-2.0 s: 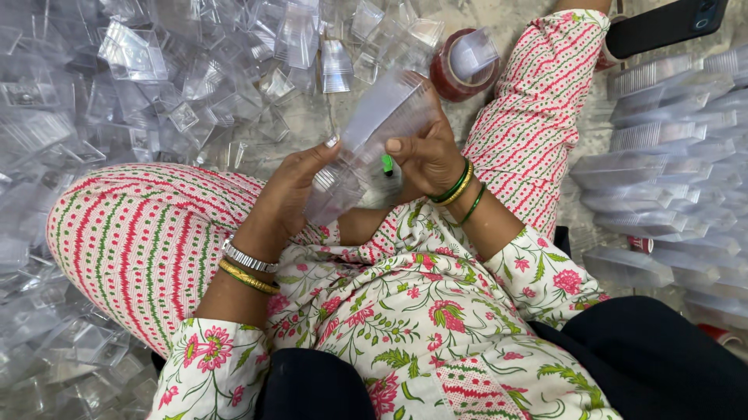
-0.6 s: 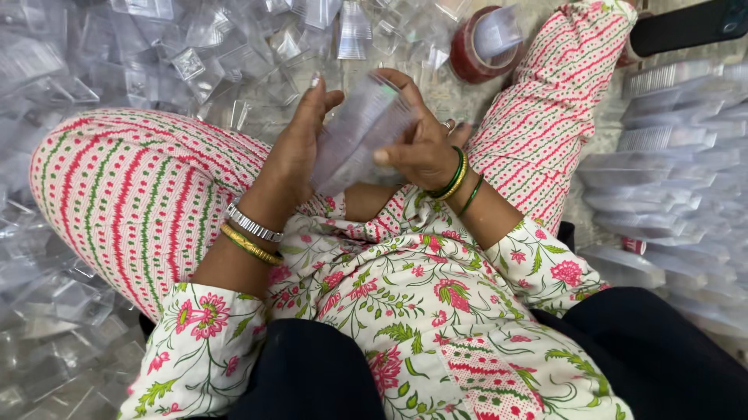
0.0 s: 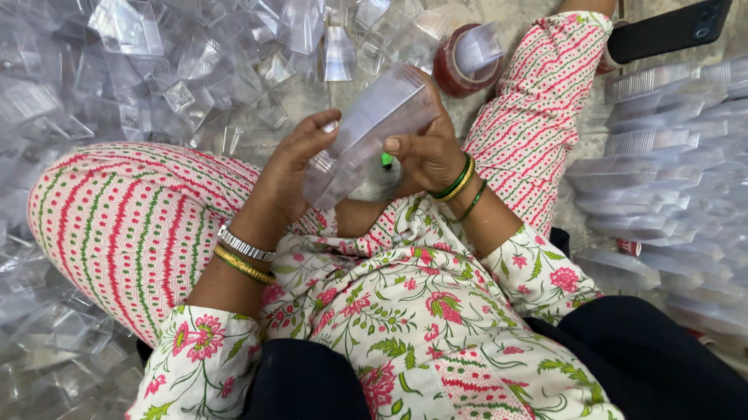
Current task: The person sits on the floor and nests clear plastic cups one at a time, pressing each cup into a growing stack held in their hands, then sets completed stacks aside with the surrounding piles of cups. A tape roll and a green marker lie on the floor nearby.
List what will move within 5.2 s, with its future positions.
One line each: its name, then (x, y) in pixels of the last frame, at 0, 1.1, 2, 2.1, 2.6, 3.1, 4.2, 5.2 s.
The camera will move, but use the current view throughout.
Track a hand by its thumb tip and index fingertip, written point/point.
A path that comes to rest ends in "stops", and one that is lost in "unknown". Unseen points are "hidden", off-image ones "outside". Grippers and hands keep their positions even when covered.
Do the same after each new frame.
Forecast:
tall stack of clear plastic cups: (369, 136) (531, 36) (325, 138) (316, 137) (292, 131) (289, 130) (313, 135) (338, 157)
clear plastic cup: hidden hidden hidden hidden (408, 69) (423, 85) (413, 97) (381, 74)
left hand: (328, 130)/(344, 113) (311, 126)/(345, 136) (293, 126)/(322, 99) (279, 117)/(315, 100) (265, 119)/(282, 98) (268, 123)/(281, 101) (300, 117)/(309, 96) (288, 105)/(342, 125)
right hand: (387, 149)/(397, 72) (513, 40)/(589, 19) (624, 121)/(575, 18) (596, 94)/(564, 11) (404, 96)/(397, 86) (427, 70)/(428, 64) (420, 95)/(414, 88) (414, 93)/(406, 83)

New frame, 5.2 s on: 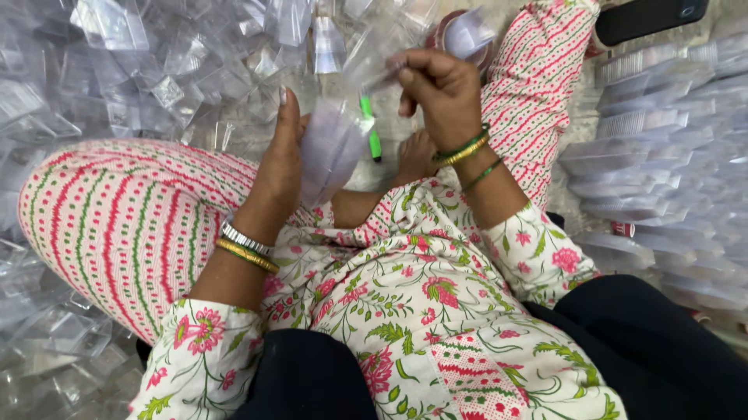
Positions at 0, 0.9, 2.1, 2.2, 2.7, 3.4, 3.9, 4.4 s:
tall stack of clear plastic cups: (332, 149) (343, 122) (379, 119) (376, 124) (377, 113) (375, 115) (379, 111) (384, 106)
left hand: (280, 98)/(335, 118) (255, 93)/(333, 89) (354, 138)/(355, 113) (360, 143)/(353, 107) (358, 139)/(351, 116) (351, 138)/(338, 114) (357, 138)/(354, 115) (362, 149)/(350, 118)
right hand: (405, 82)/(396, 72) (352, 138)/(389, 63) (393, 134)/(393, 60) (389, 138)/(391, 63) (393, 124)/(395, 68) (390, 126)/(398, 69) (398, 118)/(403, 65) (402, 114)/(407, 64)

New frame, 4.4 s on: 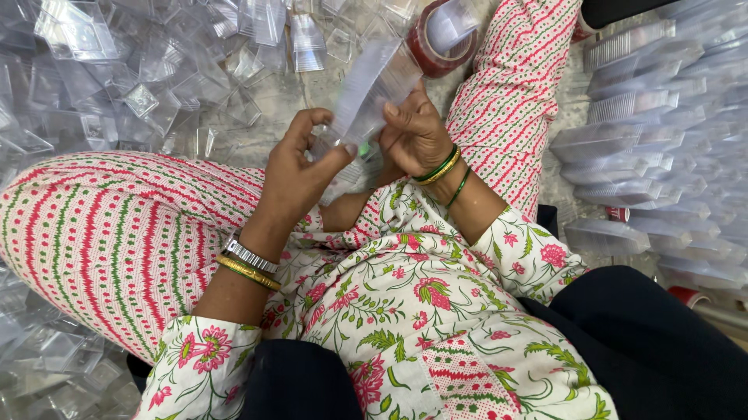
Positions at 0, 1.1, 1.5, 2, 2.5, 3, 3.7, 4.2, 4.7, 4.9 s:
tall stack of clear plastic cups: (369, 103) (371, 103) (377, 91) (378, 88) (388, 74) (487, 1) (304, 129) (314, 130) (326, 124) (335, 125)
left hand: (349, 148)/(335, 117) (348, 139)/(316, 88) (343, 140)/(330, 111) (340, 137)/(327, 126) (333, 138)/(321, 117) (308, 126)/(314, 124) (240, 105)/(289, 92) (252, 103)/(303, 93) (270, 112)/(305, 86) (246, 119)/(310, 90)
right hand: (389, 111)/(391, 59) (390, 116)/(393, 55) (391, 107)/(395, 55) (395, 103)/(395, 55) (401, 89)/(407, 46) (474, 8)/outside (386, 73)/(395, 52) (389, 52)/(398, 51) (372, 98)/(354, 61) (369, 106)/(368, 53)

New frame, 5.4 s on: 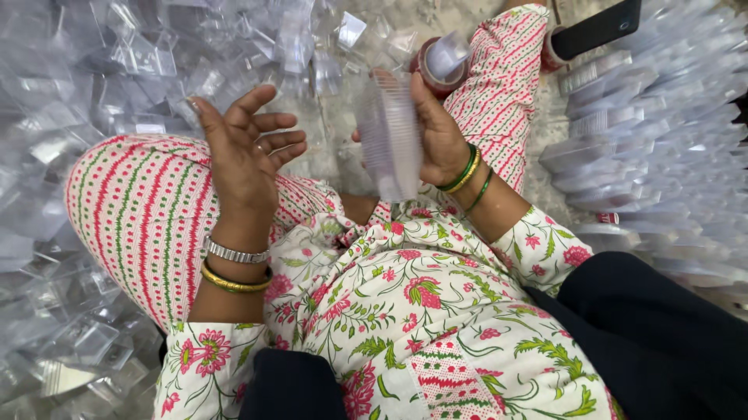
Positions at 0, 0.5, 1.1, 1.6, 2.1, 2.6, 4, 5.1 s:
tall stack of clear plastic cups: (392, 136) (561, 123) hidden hidden hidden hidden hidden hidden
short stack of clear plastic cups: (326, 70) (326, 70) (326, 70) (326, 70) (318, 65) (334, 111) (321, 94) (324, 92)
left hand: (190, 102)/(273, 94) (174, 111)/(239, 103) (208, 107)/(227, 104) (198, 87)/(213, 82) (235, 83)/(239, 83) (349, 140)/(338, 86) (344, 125)/(319, 74) (341, 124)/(317, 81)
right hand: (421, 78)/(371, 71) (552, 100)/(569, 71) (546, 174)/(558, 130) (545, 133)/(557, 119) (328, 91)/(325, 81) (357, 106)/(351, 99) (358, 122)/(352, 107) (367, 109)/(359, 103)

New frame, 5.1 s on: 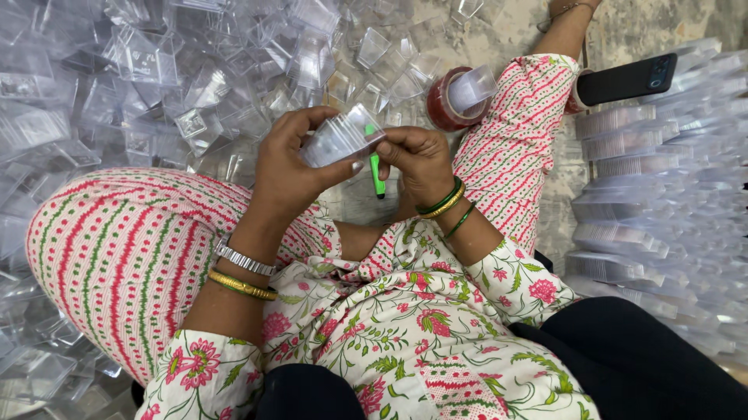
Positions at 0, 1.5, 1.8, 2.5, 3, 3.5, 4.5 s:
short stack of clear plastic cups: (341, 138) (222, 101) (215, 101) (254, 130) (333, 148) (321, 145) (326, 144)
clear plastic cup: hidden hidden hidden (313, 124) (348, 143) (363, 110) (383, 99)
left hand: (354, 164)/(334, 115) (180, 62)/(180, 56) (166, 66)/(173, 72) (255, 89)/(243, 92) (348, 170)/(341, 109) (340, 157)/(328, 129) (343, 160)/(333, 129)
right hand: (383, 147)/(375, 139) (294, 149)/(276, 127) (309, 171)/(302, 160) (333, 121)/(330, 112) (369, 150)/(368, 138) (392, 129)/(392, 119) (409, 116)/(405, 108)

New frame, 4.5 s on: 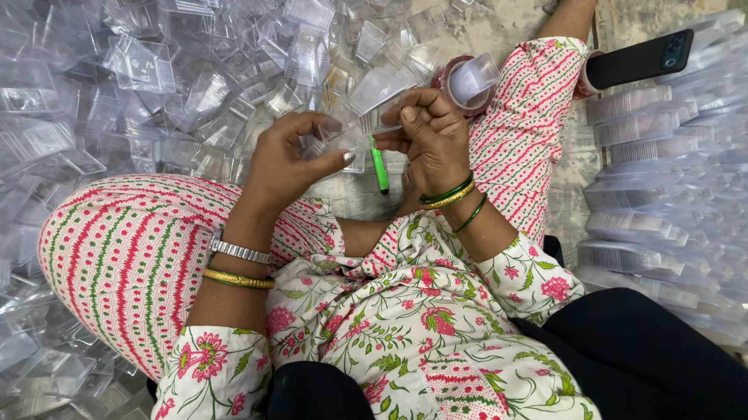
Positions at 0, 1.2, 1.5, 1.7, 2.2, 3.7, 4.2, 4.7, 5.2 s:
short stack of clear plastic cups: (324, 142) (309, 162) (311, 163) (310, 163) (310, 169) (283, 152) (296, 160) (314, 164) (323, 169)
clear plastic cup: (381, 93) (359, 111) (362, 110) (365, 109) (374, 102) (469, 74) (415, 88) (345, 113) (362, 111)
left hand: (344, 157)/(333, 126) (306, 125)/(326, 114) (309, 126)/(328, 116) (310, 131)/(330, 116) (312, 137)/(336, 125) (273, 127)/(295, 111) (295, 133)/(310, 116) (318, 141)/(334, 126) (319, 129)/(342, 134)
right hand: (409, 110)/(404, 102) (393, 127)/(386, 117) (392, 131)/(384, 119) (398, 125)/(388, 118) (400, 123)/(395, 115) (481, 83)/(487, 75) (436, 94)/(428, 85) (391, 123)/(377, 111) (391, 124)/(388, 110)

